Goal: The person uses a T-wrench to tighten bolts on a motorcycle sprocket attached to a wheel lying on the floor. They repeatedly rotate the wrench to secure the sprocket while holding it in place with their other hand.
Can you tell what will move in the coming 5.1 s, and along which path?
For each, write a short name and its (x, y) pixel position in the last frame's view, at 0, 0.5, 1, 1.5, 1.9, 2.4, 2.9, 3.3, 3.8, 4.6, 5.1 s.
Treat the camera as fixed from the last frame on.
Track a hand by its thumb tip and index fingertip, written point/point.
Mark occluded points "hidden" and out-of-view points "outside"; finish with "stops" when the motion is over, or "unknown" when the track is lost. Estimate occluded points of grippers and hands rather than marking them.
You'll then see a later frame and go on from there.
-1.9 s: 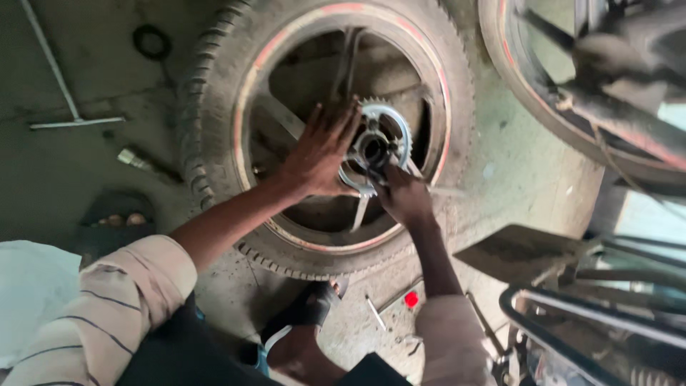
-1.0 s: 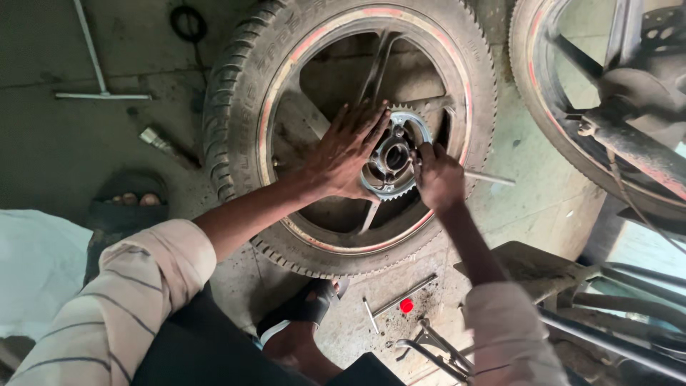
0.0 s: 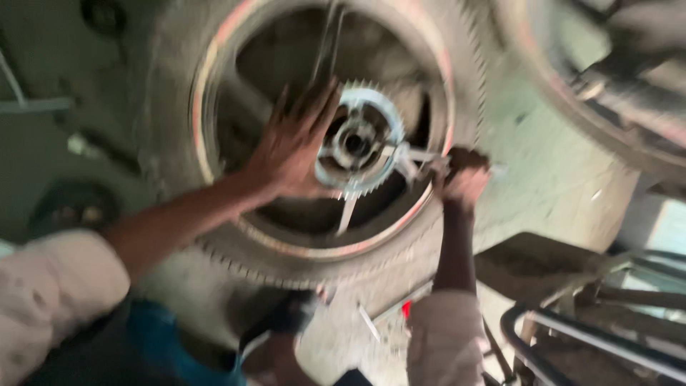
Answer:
silver sliding T-handle socket wrench: (439, 161) (435, 144) (418, 123) (424, 132) (434, 132) (416, 144) (415, 115) (415, 125) (414, 129) (410, 118) (405, 117)
left hand: (340, 193)/(333, 90) (333, 195)/(323, 87) (334, 196)/(328, 88) (336, 193)/(329, 86) (339, 195)/(329, 84) (340, 195)/(338, 82) (336, 195)/(346, 91) (393, 185)/(352, 98) (403, 135)/(342, 82) (406, 133)/(338, 87) (398, 124)/(332, 79)
right hand: (433, 152)/(451, 154) (395, 151)/(404, 138) (394, 125)/(394, 108) (364, 121)/(371, 101) (432, 132)/(442, 137) (434, 140)/(441, 133) (430, 128)/(443, 132) (432, 142)/(450, 139) (434, 145)/(454, 146) (430, 127)/(457, 139) (423, 138)/(446, 145)

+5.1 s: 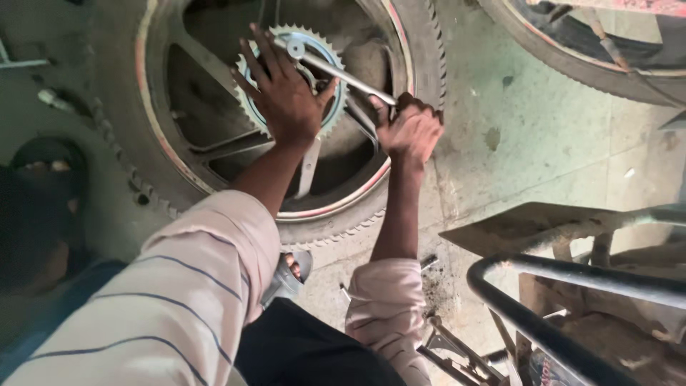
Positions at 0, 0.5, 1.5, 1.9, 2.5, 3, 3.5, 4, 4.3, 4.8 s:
silver sliding T-handle socket wrench: (356, 84) (354, 90) (362, 61) (355, 69) (370, 82) (362, 105) (380, 131) (390, 144) (379, 138) (376, 147)
left hand: (341, 83)/(268, 40) (339, 83)/(262, 32) (343, 55)/outside (340, 71)/(279, 12) (321, 110)/(256, 41) (317, 103)/(255, 33) (321, 109)/(263, 43) (332, 153)/(315, 66) (334, 148)/(321, 78) (336, 143)/(325, 82)
right hand: (375, 102)/(403, 112) (370, 102)/(399, 117) (385, 73)/(415, 106) (378, 92)/(411, 112) (301, 62)/(303, 50) (329, 77)/(342, 75) (333, 87)/(347, 77) (404, 165)/(416, 174) (397, 159)/(415, 174) (386, 166)/(400, 185)

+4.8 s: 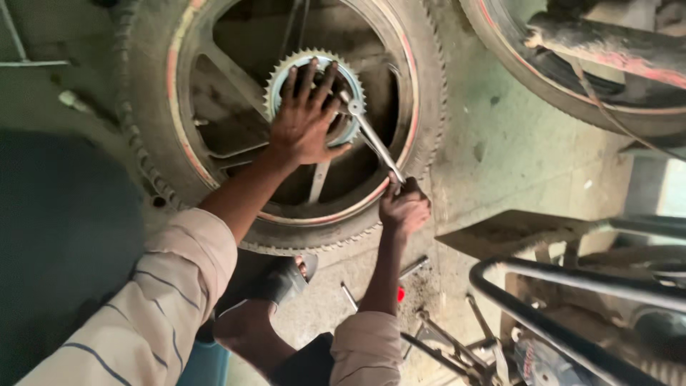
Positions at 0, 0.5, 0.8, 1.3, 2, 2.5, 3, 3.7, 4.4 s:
silver sliding T-handle socket wrench: (381, 148) (381, 143) (378, 138) (391, 150) (369, 157) (376, 164) (367, 157) (357, 163) (363, 162)
left hand: (346, 144)/(338, 87) (345, 144)/(341, 88) (341, 157)/(338, 97) (322, 163)/(308, 76) (318, 163)/(307, 81) (326, 160)/(307, 73) (330, 145)/(317, 77) (331, 141)/(321, 78) (312, 154)/(279, 67)
right hand: (389, 167)/(400, 184) (388, 173)/(394, 192) (383, 189)/(400, 202) (360, 113)/(377, 101) (331, 145)/(337, 121) (342, 148)/(358, 139) (378, 167)/(393, 167) (367, 174)/(383, 182) (320, 145)/(336, 126)

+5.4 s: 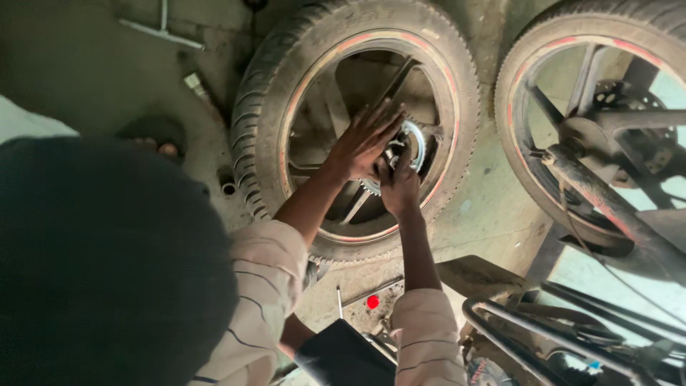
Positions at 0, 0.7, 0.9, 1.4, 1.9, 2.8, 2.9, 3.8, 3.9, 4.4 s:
silver sliding T-handle socket wrench: (402, 184) (401, 190) (391, 190) (408, 190) (431, 177) (430, 180) (428, 178) (408, 194) (406, 195) (396, 204)
left hand: (375, 186)/(395, 114) (397, 168)/(400, 119) (396, 168)/(397, 122) (392, 165)/(399, 116) (398, 165)/(399, 118) (405, 171)/(404, 120) (409, 171)/(406, 119) unknown
right hand: (381, 163)/(407, 143) (404, 199)/(408, 203) (399, 201)/(406, 203) (393, 180)/(418, 174) (420, 152)/(436, 141) (409, 159)/(419, 155) (417, 168)/(423, 168) (412, 144)/(420, 158) (410, 152)/(419, 166) (411, 176)/(423, 192)

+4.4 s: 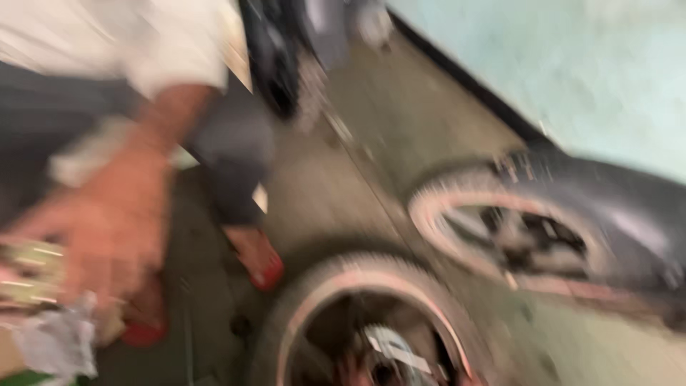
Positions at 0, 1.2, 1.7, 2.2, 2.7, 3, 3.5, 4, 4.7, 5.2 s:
silver sliding T-handle socket wrench: (413, 360) (411, 326) (409, 321) (408, 316) (408, 325) (414, 317) (435, 316) (416, 318) (420, 344) (429, 353)
left hand: (351, 262)/(318, 233) (394, 332)/(355, 297) (395, 321)/(352, 293) (397, 315)/(353, 287) (396, 314)/(362, 283) (398, 319)/(351, 288) (394, 346)/(350, 305) (393, 348)/(351, 303) (390, 353)/(354, 304) (402, 335)/(357, 299)
right hand: (406, 328)/(427, 334) (420, 332)/(445, 335) (424, 329)/(451, 337) (426, 325)/(451, 339) (430, 323)/(454, 322) (433, 333)/(453, 333) (388, 304)/(393, 288) (385, 329)/(383, 307) (377, 333)/(381, 301) (442, 363)/(446, 354)

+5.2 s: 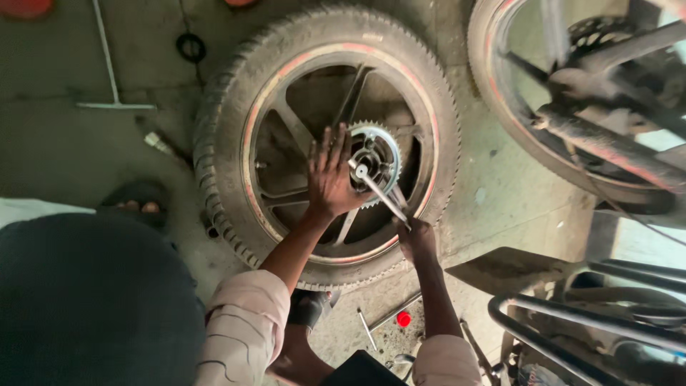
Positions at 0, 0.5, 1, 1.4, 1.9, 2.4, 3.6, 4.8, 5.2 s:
silver sliding T-handle socket wrench: (386, 200) (377, 190) (374, 189) (368, 191) (374, 192) (379, 205) (396, 222) (384, 222) (377, 220)
left hand: (381, 186)/(348, 131) (378, 168)/(340, 129) (377, 162)/(338, 130) (380, 163)/(339, 131) (375, 187)/(334, 144) (359, 202)/(331, 145) (365, 208)/(336, 142) (383, 189)/(361, 139) (376, 196)/(363, 147)
right hand: (396, 214)/(401, 206) (388, 209)/(402, 202) (387, 206)/(405, 198) (383, 215)/(403, 203) (370, 214)/(392, 205) (354, 182)/(362, 171) (367, 206)/(377, 186) (388, 225)/(401, 232) (383, 234)/(401, 234)

